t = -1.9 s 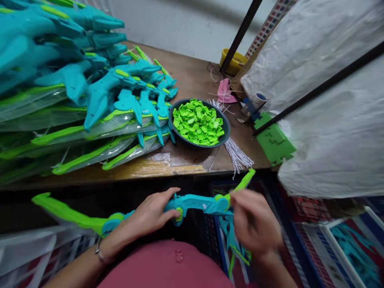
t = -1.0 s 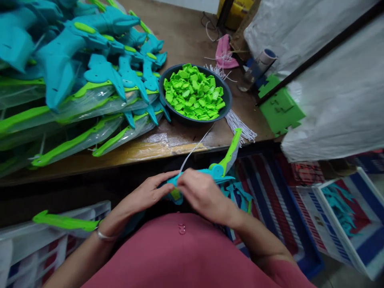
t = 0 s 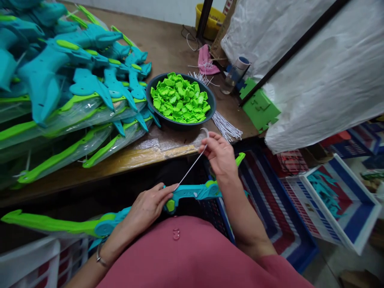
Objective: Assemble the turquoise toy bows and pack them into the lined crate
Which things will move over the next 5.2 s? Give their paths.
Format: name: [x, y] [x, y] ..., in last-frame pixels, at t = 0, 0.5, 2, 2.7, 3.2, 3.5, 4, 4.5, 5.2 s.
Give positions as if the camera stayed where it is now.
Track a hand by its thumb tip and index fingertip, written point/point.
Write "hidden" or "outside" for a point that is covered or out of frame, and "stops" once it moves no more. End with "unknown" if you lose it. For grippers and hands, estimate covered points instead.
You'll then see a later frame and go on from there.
turquoise and green toy bow: [172, 198] [161, 204] [153, 202] [155, 202] [178, 205] [166, 208] [162, 212] hidden hidden
white bow string: [192, 166] [210, 164] [216, 175] [214, 167] [234, 177] [242, 181] [191, 180] [77, 231] [81, 232]
left hand: [170, 194]/[178, 185] [161, 197]/[169, 190] [154, 203]/[157, 189] [154, 204]/[159, 189] [157, 201]/[167, 182] [69, 201]/[29, 197] [65, 199]/[88, 193] unknown
right hand: [204, 139]/[208, 136] [257, 122]/[258, 123] [234, 162]/[231, 164] [223, 160]/[224, 158] [237, 176]/[240, 179] [245, 181]/[247, 187] [199, 174]/[196, 178] [101, 219]/[78, 231] [97, 222]/[84, 230]

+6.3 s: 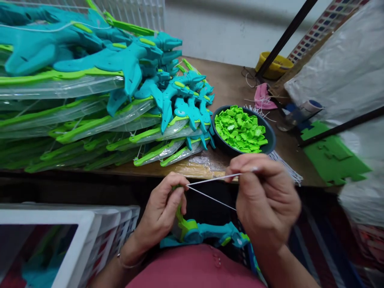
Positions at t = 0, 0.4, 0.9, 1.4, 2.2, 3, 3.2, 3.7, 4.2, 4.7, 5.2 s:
turquoise and green toy bow: [217, 233] [198, 227] [200, 223] [203, 221] [201, 222] [195, 220] [194, 220] [190, 219] [192, 221] [194, 221] [205, 224]
white bow string: [210, 189] [241, 208] [237, 205] [241, 209] [239, 209] [232, 207] [232, 207] [233, 209] [234, 208] [235, 207] [247, 215]
left hand: [181, 188]/[190, 188] [183, 185]/[187, 191] [180, 183]/[182, 190] [183, 178]/[180, 190] [188, 183]/[183, 190] [182, 179]/[181, 189] [182, 179]/[181, 189] [184, 183]/[181, 194] [185, 182]/[183, 193] [188, 183]/[184, 191] [190, 189]/[185, 197]
right hand: [244, 177]/[244, 180] [192, 191]/[186, 195] [186, 183]/[188, 189] [193, 183]/[190, 187] [192, 181]/[190, 184] [187, 186]/[180, 185] [187, 187]/[181, 185] [187, 190]/[182, 189] [189, 190]/[183, 188] [191, 188]/[185, 189] [192, 188]/[194, 197]

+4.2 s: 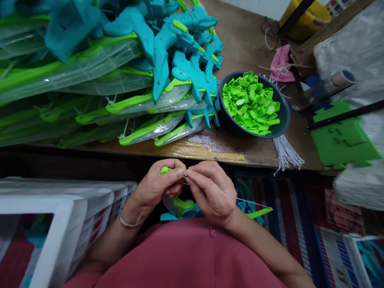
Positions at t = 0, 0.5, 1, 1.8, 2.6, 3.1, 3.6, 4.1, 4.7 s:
turquoise and green toy bow: [193, 211] [195, 210] [208, 214] [203, 210] [207, 213] [200, 215] [196, 214] [196, 215] [215, 215]
white bow string: [245, 201] [246, 199] [261, 210] [248, 202] [256, 206] [210, 190] [244, 202] [243, 202] [214, 190]
left hand: [186, 168]/[182, 179] [189, 169]/[184, 176] [192, 176]/[184, 183] [192, 171]/[185, 178] stops
right hand: [190, 177]/[183, 175] [192, 174]/[185, 175] [194, 175]/[195, 185] [192, 178]/[189, 181] [195, 180]/[197, 185] [186, 188]/[190, 181] [193, 181]/[191, 185] [198, 183]/[200, 190] [221, 181]/[220, 177]

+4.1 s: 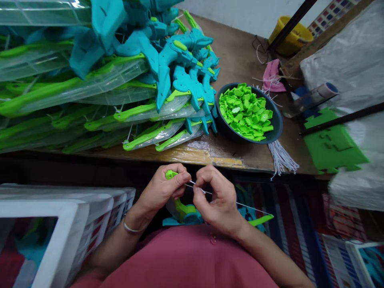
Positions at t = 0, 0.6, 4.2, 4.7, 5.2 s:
turquoise and green toy bow: [196, 218] [214, 217] hidden hidden hidden
white bow string: [240, 204] [212, 193] hidden hidden hidden
right hand: [197, 186]/[200, 193] [219, 184]/[218, 180] [195, 215]/[190, 217] [224, 202]/[219, 201] [270, 275]/[264, 274]

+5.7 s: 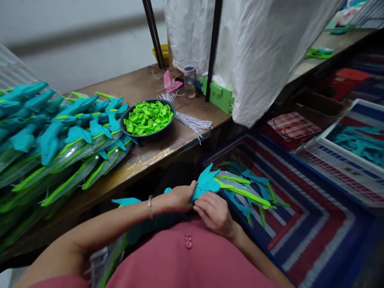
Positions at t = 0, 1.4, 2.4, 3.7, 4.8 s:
turquoise and green toy bow: [180, 196] [147, 173] [92, 143] [115, 158] [113, 157]
turquoise and green toy bow: [157, 220] [161, 208] stops
long green plastic insert: hidden hidden hidden [107, 158] [115, 160]
left hand: [192, 208]/[196, 190] [141, 183]/[145, 163] [88, 146]/[99, 145] [111, 164]/[113, 157] [109, 164]/[115, 157]
right hand: [199, 206]/[194, 206] [198, 141]/[193, 128] [150, 130]/[146, 130] [103, 155]/[110, 153] [110, 159]/[117, 142]

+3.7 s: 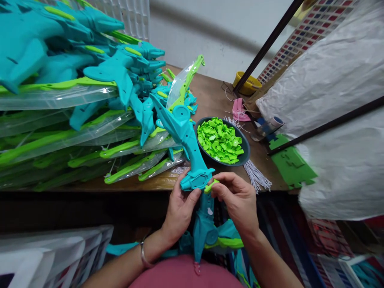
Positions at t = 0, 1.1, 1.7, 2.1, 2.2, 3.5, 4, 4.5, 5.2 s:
turquoise and green toy bow: [198, 176] [204, 181] [207, 177] [212, 172] [218, 174] [203, 186] [201, 186] [203, 186] [203, 189]
long green plastic insert: [211, 186] [206, 186] [204, 183] [210, 175] [216, 178] hidden hidden hidden hidden
small green plastic cap: hidden hidden hidden hidden hidden hidden [222, 155] [208, 190] [206, 192]
left hand: [199, 187]/[189, 168] [203, 191]/[199, 176] [204, 186]/[201, 176] [205, 177]/[201, 164] [212, 178]/[207, 161] [202, 192]/[200, 177] [202, 191]/[201, 180] [204, 192]/[204, 183] [207, 197]/[204, 184]
right hand: [211, 182]/[213, 180] [205, 183]/[214, 165] [205, 179]/[212, 173] [210, 194]/[215, 171] [215, 200]/[212, 191] [225, 145]/[224, 146] [227, 155]/[221, 153] [212, 186]/[208, 187] [207, 191]/[204, 172]

